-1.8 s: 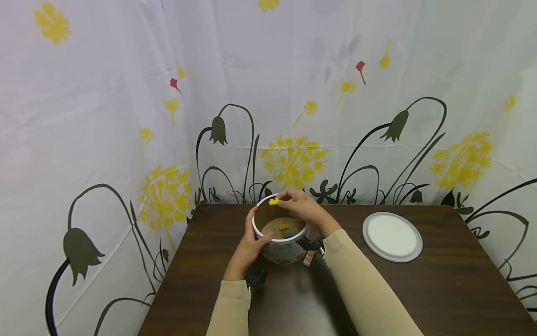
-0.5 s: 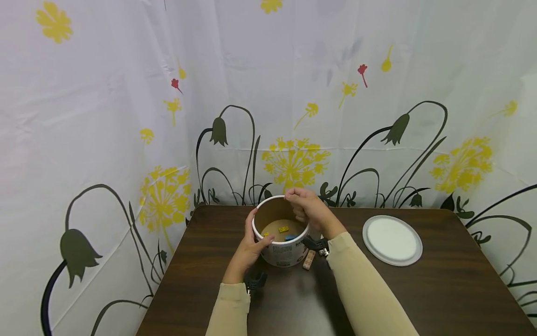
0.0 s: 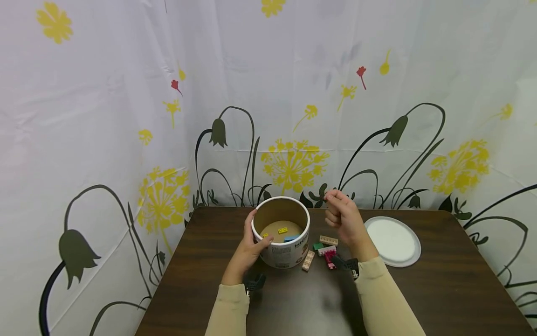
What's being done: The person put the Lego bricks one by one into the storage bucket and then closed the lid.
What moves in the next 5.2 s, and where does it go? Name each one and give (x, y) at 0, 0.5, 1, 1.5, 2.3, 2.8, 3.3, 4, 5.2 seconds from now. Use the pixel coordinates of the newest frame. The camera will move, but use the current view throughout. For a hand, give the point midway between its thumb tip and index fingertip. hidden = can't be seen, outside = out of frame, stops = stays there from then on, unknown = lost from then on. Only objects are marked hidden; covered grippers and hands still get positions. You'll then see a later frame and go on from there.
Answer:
small pink Lego brick: (331, 266) (331, 266) (331, 266) (334, 265) (335, 264) (336, 264) (340, 261) (324, 212) (275, 196)
right hand: (316, 198) (324, 228) (324, 257) (322, 264) (325, 263) (324, 262) (329, 258) (315, 212) (264, 197)

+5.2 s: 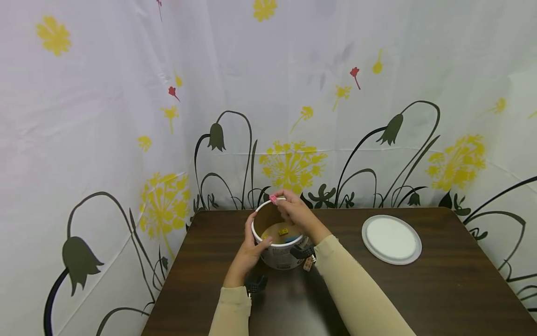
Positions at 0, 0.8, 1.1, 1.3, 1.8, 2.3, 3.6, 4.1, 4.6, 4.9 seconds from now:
small pink Lego brick: (274, 198) (271, 232) stops
right hand: (263, 199) (266, 198) (268, 199) (270, 197) (288, 195) (314, 219) (322, 254) (325, 250) (329, 248) (329, 246)

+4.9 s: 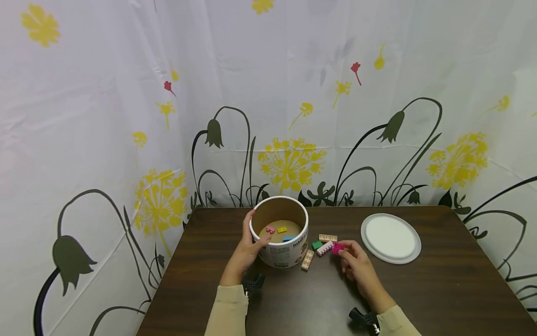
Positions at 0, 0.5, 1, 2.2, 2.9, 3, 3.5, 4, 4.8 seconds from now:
magenta square Lego brick: (338, 248) (337, 230) (301, 199) (283, 199) hidden hidden hidden hidden hidden
right hand: (328, 245) (330, 227) (294, 194) (269, 191) (268, 192) (268, 193) (301, 191) (326, 208) (325, 237)

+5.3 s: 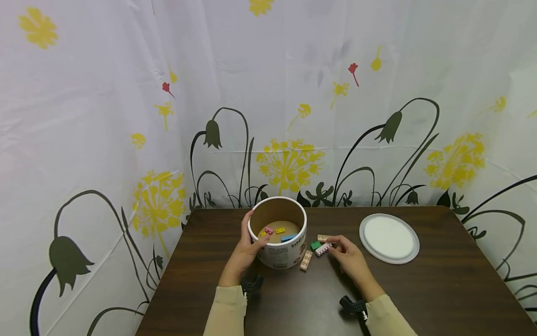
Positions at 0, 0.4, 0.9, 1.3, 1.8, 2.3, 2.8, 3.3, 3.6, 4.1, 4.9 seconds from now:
long pale pink Lego brick: (323, 249) (323, 249) (324, 250) (324, 253) (324, 249) (327, 250) (327, 248) (310, 221) (292, 196) (279, 208) (273, 210)
right hand: (316, 243) (316, 245) (315, 247) (314, 252) (314, 249) (321, 242) (320, 235) (303, 211) (283, 189) (266, 196) (262, 198)

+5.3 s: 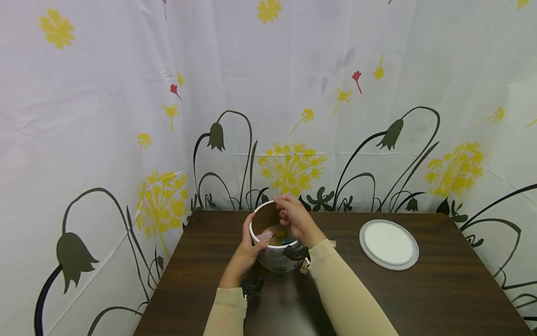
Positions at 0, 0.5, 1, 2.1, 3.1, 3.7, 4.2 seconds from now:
right hand: (265, 200) (269, 198) (290, 200) (322, 238) (321, 245) (325, 242) (334, 240)

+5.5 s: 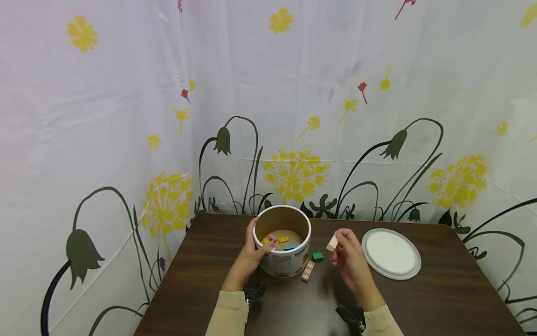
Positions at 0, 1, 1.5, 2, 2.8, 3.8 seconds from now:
long tan Lego brick: (333, 243) (283, 212) (278, 214) (278, 239) stops
right hand: (325, 232) (272, 204) (270, 204) (269, 203) (269, 208) (309, 194)

